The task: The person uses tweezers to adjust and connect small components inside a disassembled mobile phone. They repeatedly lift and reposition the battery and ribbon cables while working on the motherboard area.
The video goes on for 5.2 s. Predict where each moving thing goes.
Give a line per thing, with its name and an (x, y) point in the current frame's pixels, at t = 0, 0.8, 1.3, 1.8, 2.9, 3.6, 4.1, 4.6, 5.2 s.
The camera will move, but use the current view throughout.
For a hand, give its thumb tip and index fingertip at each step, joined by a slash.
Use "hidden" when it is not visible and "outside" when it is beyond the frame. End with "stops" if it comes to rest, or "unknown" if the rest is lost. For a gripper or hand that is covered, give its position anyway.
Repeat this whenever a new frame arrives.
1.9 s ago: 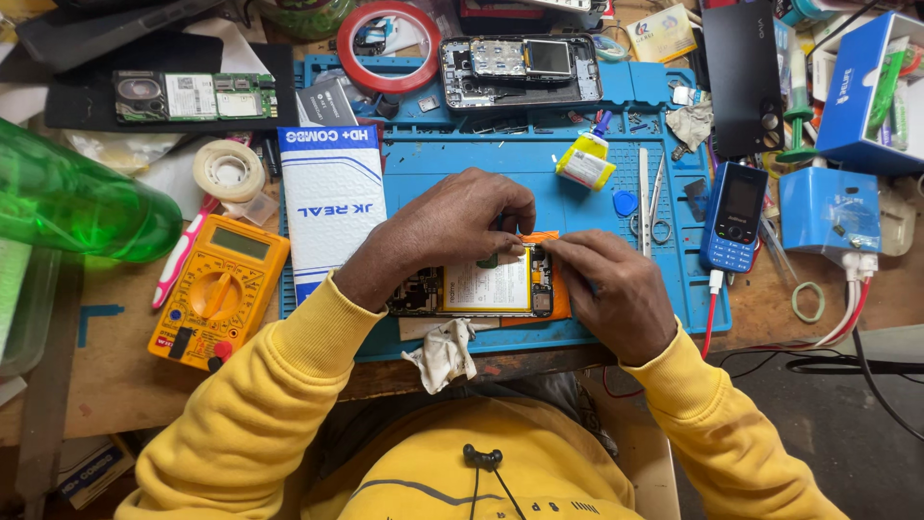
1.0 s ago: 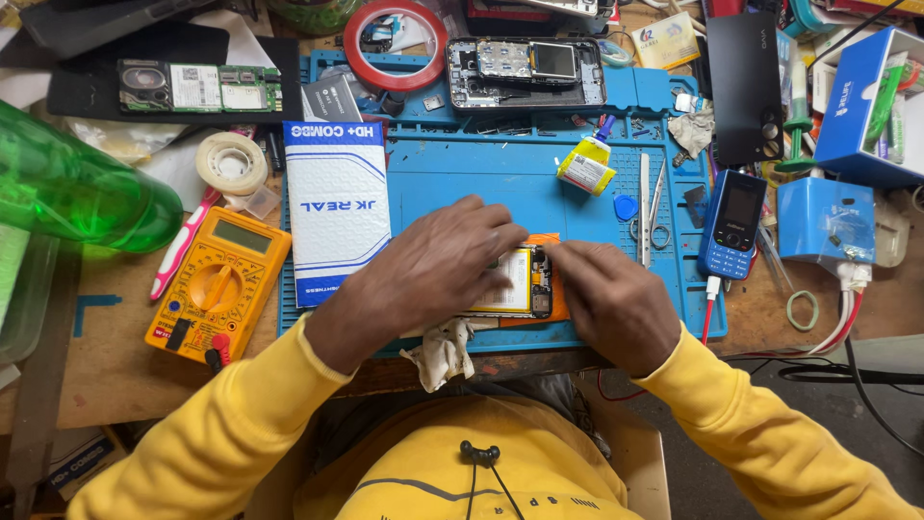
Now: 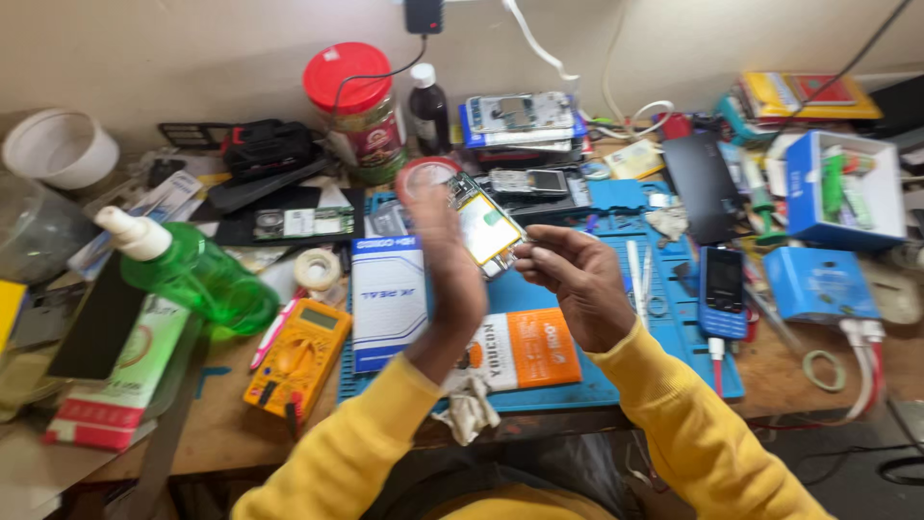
opened smartphone with yellow-edged battery: (481, 224) (432, 229) (437, 224) (466, 237) (447, 192) (421, 212) stops
left hand: (436, 214)/(419, 179) (369, 208)/(442, 169) (361, 191)/(460, 158) (416, 206)/(478, 185) (387, 179)/(437, 158) (373, 202)/(431, 176) (368, 207)/(428, 183) (368, 208)/(424, 181) (377, 209)/(430, 185)
right hand: (544, 257)/(534, 237) (472, 294)/(463, 260) (453, 340)/(453, 257) (415, 292)/(418, 193) (507, 236)/(488, 215) (495, 243)/(491, 223) (484, 255)/(476, 233) (487, 255)/(472, 237) (483, 243)/(478, 234)

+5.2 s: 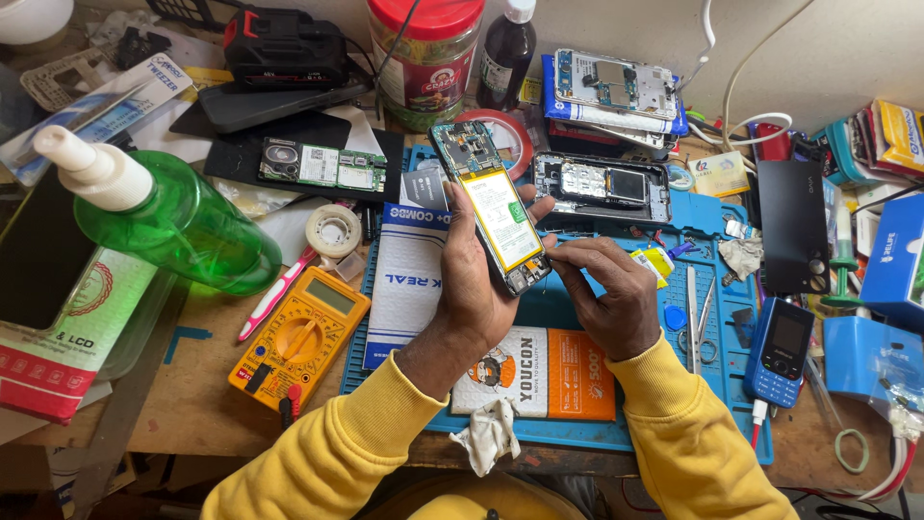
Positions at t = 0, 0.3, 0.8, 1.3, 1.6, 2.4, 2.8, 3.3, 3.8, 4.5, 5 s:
left hand: (441, 193)/(505, 173) (441, 195)/(504, 175) (436, 195)/(506, 174) (436, 193)/(503, 171) (461, 192)/(515, 171) (466, 195)/(517, 170) (470, 197)/(515, 170) (471, 201)/(517, 171) (501, 211)/(533, 175) (554, 243)/(543, 202) (546, 239)/(536, 197)
right hand: (556, 262)/(556, 251) (557, 269)/(551, 255) (568, 282)/(544, 257) (564, 283)/(552, 246) (572, 251)/(551, 251) (559, 259)/(546, 254) (559, 259)/(546, 252) (560, 259)/(548, 253) (570, 254)/(558, 248) stops

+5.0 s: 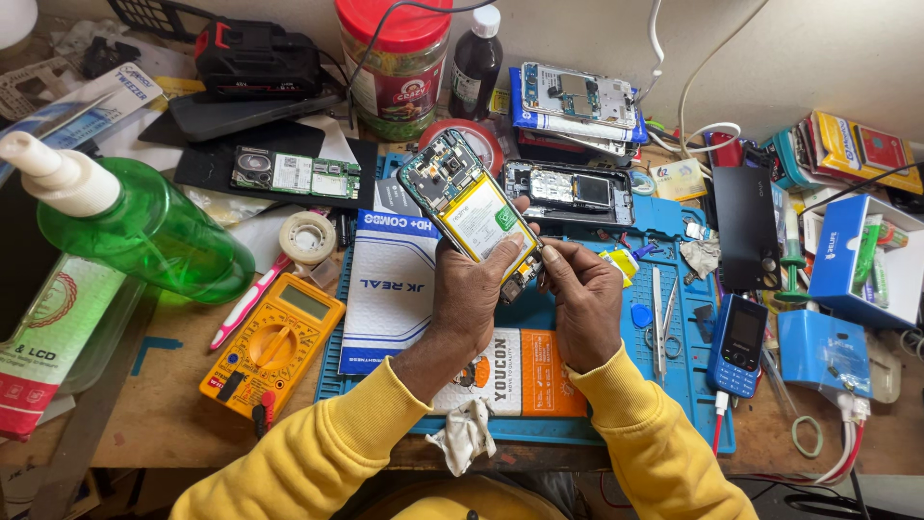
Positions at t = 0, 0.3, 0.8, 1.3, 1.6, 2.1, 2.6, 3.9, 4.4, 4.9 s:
opened smartphone with yellow-edged battery: (474, 214) (473, 213) (477, 215) (478, 214) (479, 213) (478, 214) (478, 215) (473, 213) (473, 214) (512, 282)
left hand: (519, 239)/(508, 199) (520, 239)/(507, 197) (523, 242)/(515, 203) (525, 241)/(515, 203) (525, 242)/(515, 204) (525, 241)/(515, 204) (524, 243)/(514, 205) (522, 239)/(510, 200) (522, 240)/(509, 199) (349, 203)/(507, 228)
right hand: (546, 254)/(536, 243) (546, 254)/(538, 242) (547, 255)/(541, 242) (550, 256)/(543, 243) (551, 255)/(545, 244) (550, 255)/(544, 241) (552, 255)/(547, 241) (549, 255)/(543, 242) (551, 255)/(545, 242) (587, 234)/(566, 228)

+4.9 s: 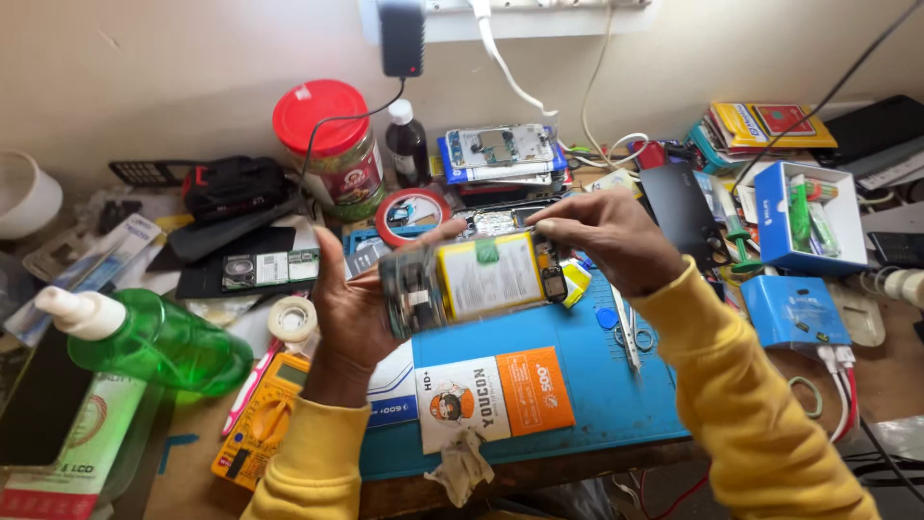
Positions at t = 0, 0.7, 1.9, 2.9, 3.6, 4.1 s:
opened smartphone with yellow-edged battery: (476, 279) (489, 308) (486, 313) stops
left hand: (311, 227)/(456, 230) (516, 259)/(514, 277) (511, 268)/(506, 285) (512, 262)/(511, 280) (512, 272)/(514, 281) (508, 274)/(512, 279)
right hand: (547, 226)/(530, 224) (550, 251)/(528, 226) (529, 252)/(525, 245) (536, 253)/(525, 239) (533, 256)/(526, 242) (525, 254)/(521, 247)

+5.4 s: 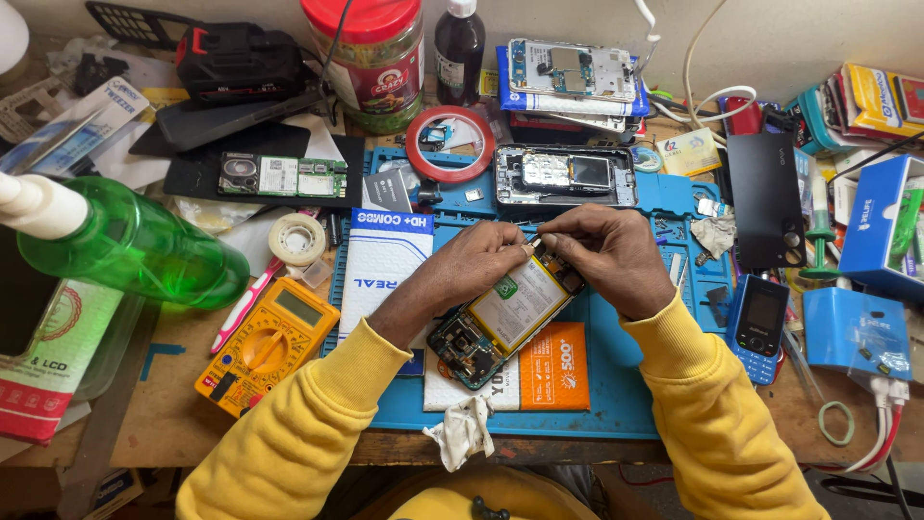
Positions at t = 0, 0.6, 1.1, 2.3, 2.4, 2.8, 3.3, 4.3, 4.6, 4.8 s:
right hand: (549, 241)/(543, 232) (549, 240)/(543, 231) (547, 245)/(541, 236) (545, 248)/(539, 238) (542, 248)/(538, 238) (542, 248)/(538, 237) (542, 246)/(538, 236) (545, 244)/(540, 235) (553, 245)/(548, 224) (555, 235)/(553, 215)

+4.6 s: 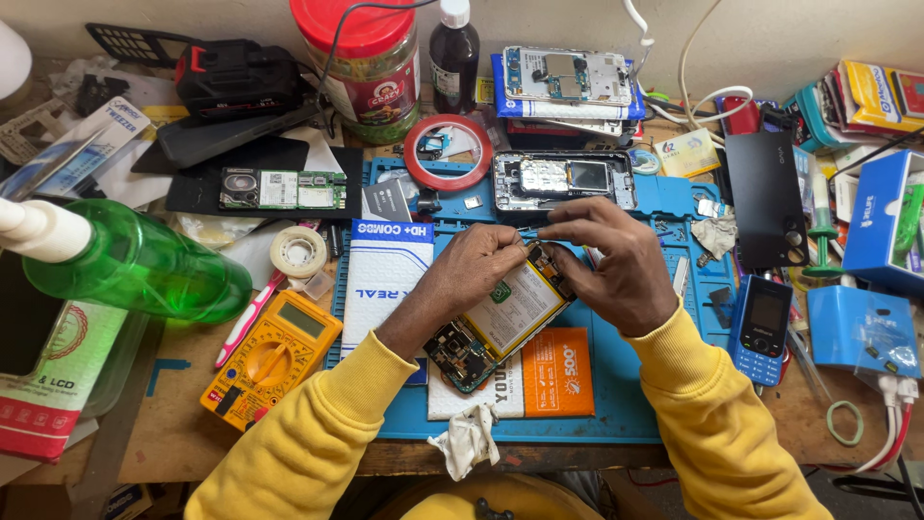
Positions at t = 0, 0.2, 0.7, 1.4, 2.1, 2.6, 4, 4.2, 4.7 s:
opened smartphone with yellow-edged battery: (500, 316) (508, 307) (573, 263) (605, 248) (575, 262) (517, 226) (477, 352) stops
left hand: (524, 252)/(518, 272) (529, 242)/(522, 265) (556, 238)/(548, 201) (567, 253)/(569, 212) (519, 231)/(536, 224) (482, 211)/(490, 215) (516, 353)/(516, 312) (514, 354)/(518, 308) (511, 376)/(534, 296)
right hand: (550, 251)/(544, 230) (552, 241)/(549, 221) (558, 239)/(557, 211) (551, 274)/(563, 223) (547, 296)/(555, 243) (585, 296)/(629, 244) (551, 342)/(553, 330) (548, 339)/(550, 329) (544, 338)/(552, 330)

